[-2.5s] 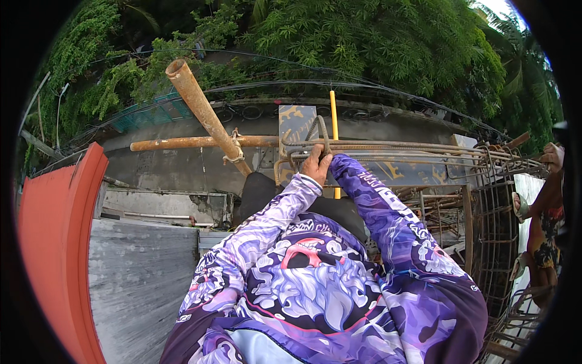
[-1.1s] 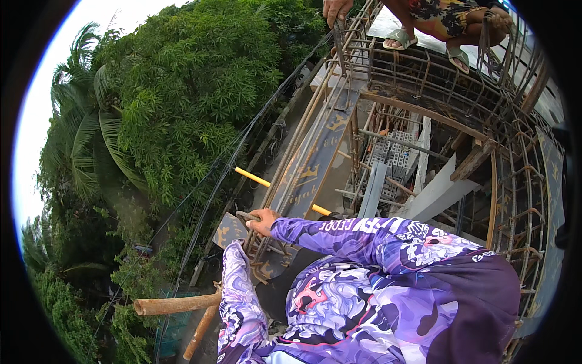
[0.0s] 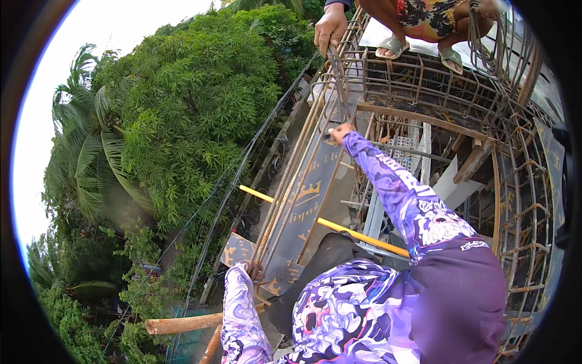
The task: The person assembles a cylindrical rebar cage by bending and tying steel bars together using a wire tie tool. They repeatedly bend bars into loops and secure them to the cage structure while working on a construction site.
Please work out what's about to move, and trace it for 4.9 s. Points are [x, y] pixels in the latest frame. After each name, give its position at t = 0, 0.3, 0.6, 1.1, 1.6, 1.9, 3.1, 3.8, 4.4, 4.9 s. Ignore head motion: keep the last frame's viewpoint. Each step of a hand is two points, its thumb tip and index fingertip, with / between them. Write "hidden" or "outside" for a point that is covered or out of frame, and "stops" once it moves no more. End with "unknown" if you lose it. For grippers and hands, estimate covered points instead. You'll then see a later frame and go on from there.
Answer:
rectangular rebar stirrup: [331, 130] [314, 106] stops
rectangular rebar stirrup: [338, 80] [338, 80] [307, 77] [210, 263] [245, 351] outside [267, 355] [230, 298] [231, 289] [241, 295]
bundle of long hooked rebar rods: [293, 168] [290, 177] [286, 178] [293, 187] [293, 187] [292, 190] [300, 180] [291, 173] [291, 172] [295, 174]
left hand: [243, 258]/[236, 256] [245, 261]/[238, 259] [250, 263]/[244, 261] [170, 279]/[201, 265] [204, 357]/[208, 347] outside outside/[246, 357] [208, 280]/[215, 282] [214, 257]/[219, 261] [234, 265]/[246, 268]
right hand: [329, 130]/[335, 135] [333, 104]/[346, 87] [323, 60]/[322, 69] [242, 275]/[245, 261] [257, 308]/[251, 300] [258, 257]/[276, 259] [281, 255]/[274, 244] [275, 251]/[269, 239] stops

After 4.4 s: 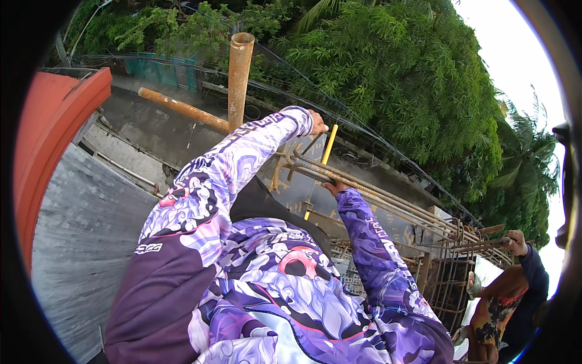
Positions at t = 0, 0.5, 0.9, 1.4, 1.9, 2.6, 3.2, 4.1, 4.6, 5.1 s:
rectangular rebar stirrup: [306, 153] [300, 166] [298, 178] [307, 178] [329, 172] [353, 185] [361, 191] [412, 216] [427, 228] [439, 233]
left hand: [328, 128]/[318, 129] [320, 150]/[313, 162] [319, 160]/[314, 171] [316, 205]/[320, 190] [346, 144]/[350, 144] [318, 184]/[306, 173] [325, 169]/[312, 162] [332, 172]/[315, 163] [325, 174]/[312, 166] [315, 172]/[299, 164]
right hand: [320, 185]/[329, 178] [321, 186]/[330, 177] [323, 187]/[332, 177] [321, 187]/[329, 178] [315, 193]/[323, 184] [372, 184]/[371, 188] [378, 193]/[388, 184] [426, 214]/[433, 212] [439, 223]/[446, 220] [452, 237]/[456, 248]

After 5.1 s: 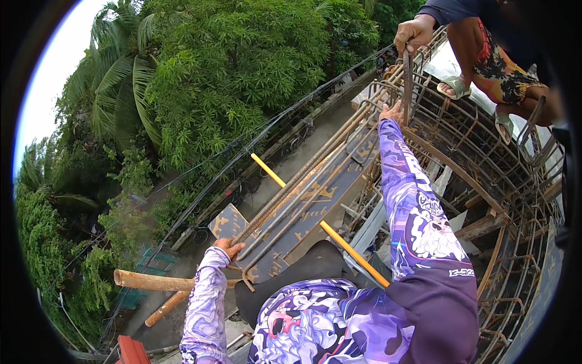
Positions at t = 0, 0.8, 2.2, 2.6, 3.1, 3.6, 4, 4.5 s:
rectangular rebar stirrup: [407, 86] [421, 65] [200, 320] [183, 304] [208, 270] [192, 308] [196, 329] [205, 333]
bundle of long hooked rebar rods: [305, 173] [323, 179] [317, 182] [317, 182] [317, 182] [317, 182] [319, 179] [315, 184]
left hand: [244, 245]/[234, 252] [251, 237]/[246, 235] [163, 315]/[174, 305] [220, 323]/[223, 322] [268, 304]/[262, 295] [144, 312]/[155, 301] [155, 331]/[169, 326] [171, 335]/[183, 329]
right hand: [384, 105]/[400, 102] [418, 61]/[407, 66] [313, 219]/[306, 225] [213, 256]/[212, 274] [202, 270]/[201, 274] [240, 284]/[234, 280] [305, 211]/[299, 218] [312, 202]/[288, 212]

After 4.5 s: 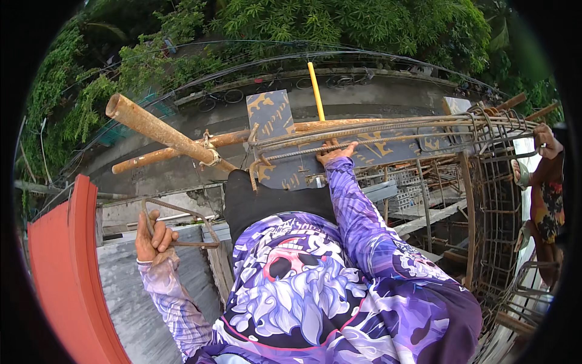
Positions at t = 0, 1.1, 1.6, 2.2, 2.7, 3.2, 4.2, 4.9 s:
rectangular rebar stirrup: [180, 224] [202, 167] [237, 115] [248, 161] [237, 168] [245, 169] [315, 130] [335, 143]
bundle of long hooked rebar rods: [373, 132] [373, 125] [377, 126] [375, 123] hidden hidden [382, 130] [386, 130]
left hand: [138, 213]/[158, 210] [191, 131]/[208, 143] [234, 89]/[235, 113] [229, 131]/[237, 151] [238, 178]/[236, 170] [250, 187]/[240, 176] [312, 117]/[318, 110] [333, 133]/[331, 124]
right hand: [359, 144]/[329, 137] [366, 119]/[343, 121] [365, 116]/[345, 123] [363, 114]/[341, 117] unknown

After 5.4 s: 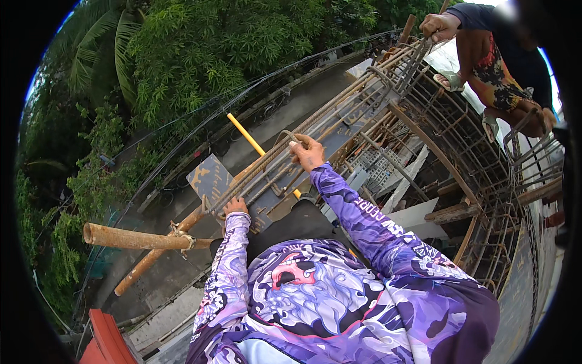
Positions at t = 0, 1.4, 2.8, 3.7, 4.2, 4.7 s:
rectangular rebar stirrup: [284, 162] [365, 102] [365, 95] [365, 95] [373, 82] [374, 78]
rectangular rebar stirrup: [414, 66] [414, 66] [258, 148] [168, 302] [178, 317] [169, 319]
left hand: [244, 205]/[242, 201] [240, 210]/[238, 201] [243, 213]/[253, 207] [133, 306]/[131, 291] [133, 327]/[137, 322] [143, 331]/[134, 312]
right hand: [293, 144]/[294, 139] [376, 109]/[377, 106] [285, 181]/[280, 180] [319, 130]/[315, 130] [371, 91]/[384, 80] [368, 94]/[374, 81]

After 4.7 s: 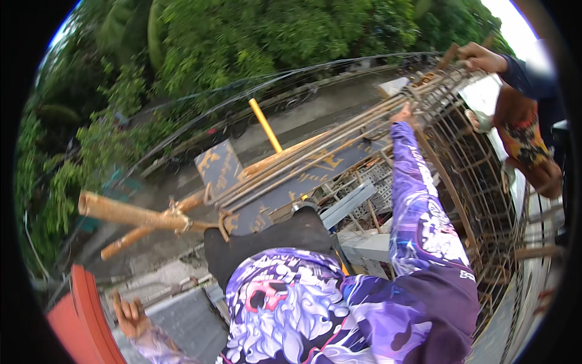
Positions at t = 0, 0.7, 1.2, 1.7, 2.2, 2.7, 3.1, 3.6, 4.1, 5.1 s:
rectangular rebar stirrup: [150, 298] [140, 271] [201, 253] [193, 237] [179, 288] [160, 297] [169, 322] [199, 305] [171, 288] [167, 212]
left hand: [123, 305]/[117, 285] [92, 296]/[96, 293] [179, 273]/[182, 269] [177, 272]/[161, 253] [154, 284]/[150, 274] [142, 314]/[127, 294] [146, 317]/[144, 305] [173, 324]/[172, 313] [158, 288]/[145, 261] [151, 200]/[151, 196]
right hand: [400, 116]/[409, 104] [206, 218]/[194, 235] [193, 252]/[201, 258] [166, 265]/[173, 261] [257, 219]/[250, 230] [300, 172]/[281, 181] [299, 160]/[281, 168] [302, 164]/[278, 167] [305, 159]/[282, 161] [285, 143]/[281, 150]

